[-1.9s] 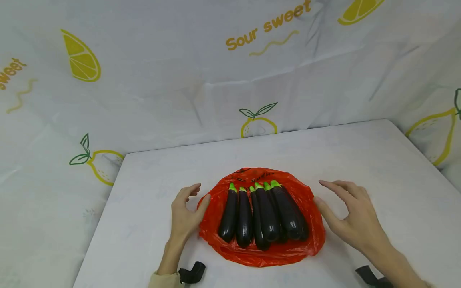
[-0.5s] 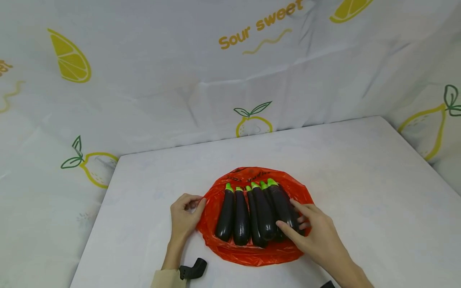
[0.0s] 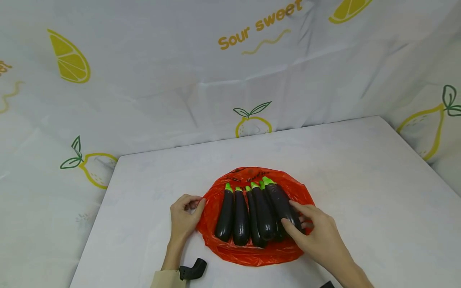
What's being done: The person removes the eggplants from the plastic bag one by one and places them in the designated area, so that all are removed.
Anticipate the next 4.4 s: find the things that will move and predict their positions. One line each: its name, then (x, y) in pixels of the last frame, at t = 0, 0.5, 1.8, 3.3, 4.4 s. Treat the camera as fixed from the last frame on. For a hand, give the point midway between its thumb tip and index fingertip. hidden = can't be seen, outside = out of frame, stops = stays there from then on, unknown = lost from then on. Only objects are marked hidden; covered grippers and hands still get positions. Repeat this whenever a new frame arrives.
dark purple eggplant with green stem: (282, 206) (301, 189) (319, 184) stops
right hand: (291, 214) (312, 197) (329, 188) (332, 188) (299, 201)

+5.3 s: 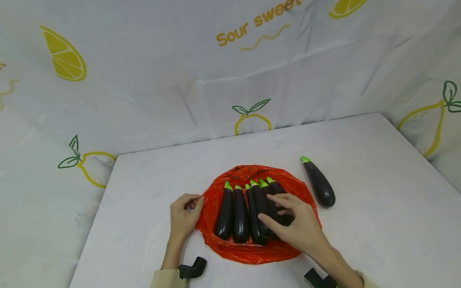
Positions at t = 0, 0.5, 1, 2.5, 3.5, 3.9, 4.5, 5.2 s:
dark purple eggplant with green stem: (261, 208) (261, 207) (259, 208) (314, 173) (340, 172) (337, 175) (333, 176) (331, 176)
right hand: (268, 208) (265, 210) (266, 210) (322, 175) (351, 172) (348, 175) (344, 177) (342, 176)

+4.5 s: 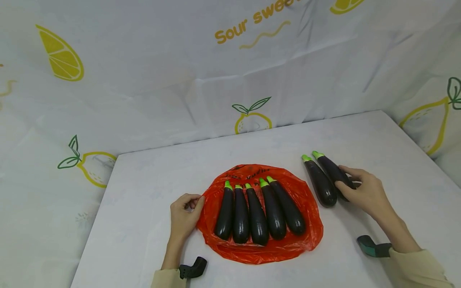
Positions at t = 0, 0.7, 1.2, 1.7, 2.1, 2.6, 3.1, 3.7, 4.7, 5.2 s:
dark purple eggplant with green stem: (288, 206) (288, 206) (288, 206) (288, 206) (288, 206) (288, 206) (287, 205) (286, 205) (299, 190) (318, 180)
right hand: (346, 176) (343, 176) (341, 177) (317, 190) (299, 200) (293, 203) (293, 205) (293, 207) (308, 193) (329, 183)

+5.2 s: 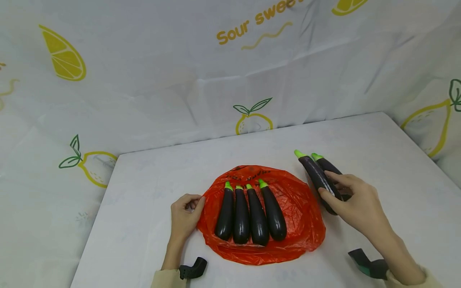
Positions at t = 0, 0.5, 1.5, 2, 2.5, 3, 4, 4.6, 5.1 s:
dark purple eggplant with green stem: (319, 181) (338, 172) (355, 165) (351, 171) stops
right hand: (329, 185) (350, 176) (366, 168) (362, 173) (360, 174) (360, 175) (361, 174) (360, 172) (350, 174)

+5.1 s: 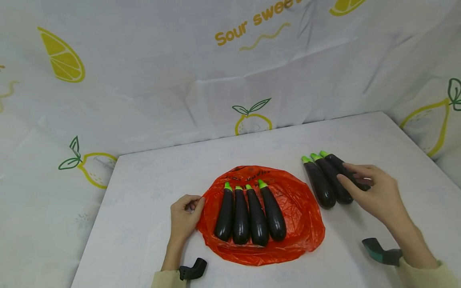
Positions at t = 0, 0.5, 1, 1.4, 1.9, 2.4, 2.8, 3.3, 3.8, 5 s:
right hand: (349, 174) (325, 184) (304, 191) (292, 199) (280, 206) (277, 208) (275, 209) (275, 210) (275, 209) (279, 206)

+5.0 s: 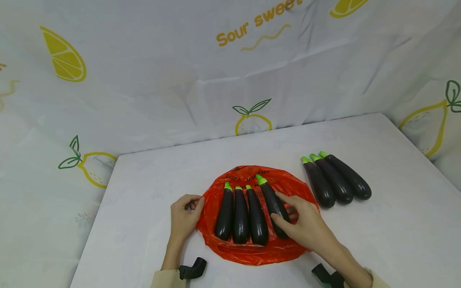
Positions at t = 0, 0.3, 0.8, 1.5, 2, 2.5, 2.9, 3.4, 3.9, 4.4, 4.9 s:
dark purple eggplant with green stem: (274, 206) (278, 202) (288, 195) (308, 181) (325, 175) (346, 167) (358, 162) (366, 162) (367, 166) (365, 167) (363, 168)
right hand: (278, 206) (283, 203) (293, 197) (318, 186) (335, 179) (358, 170) (371, 164) (380, 162) (380, 166) (378, 169) (377, 171)

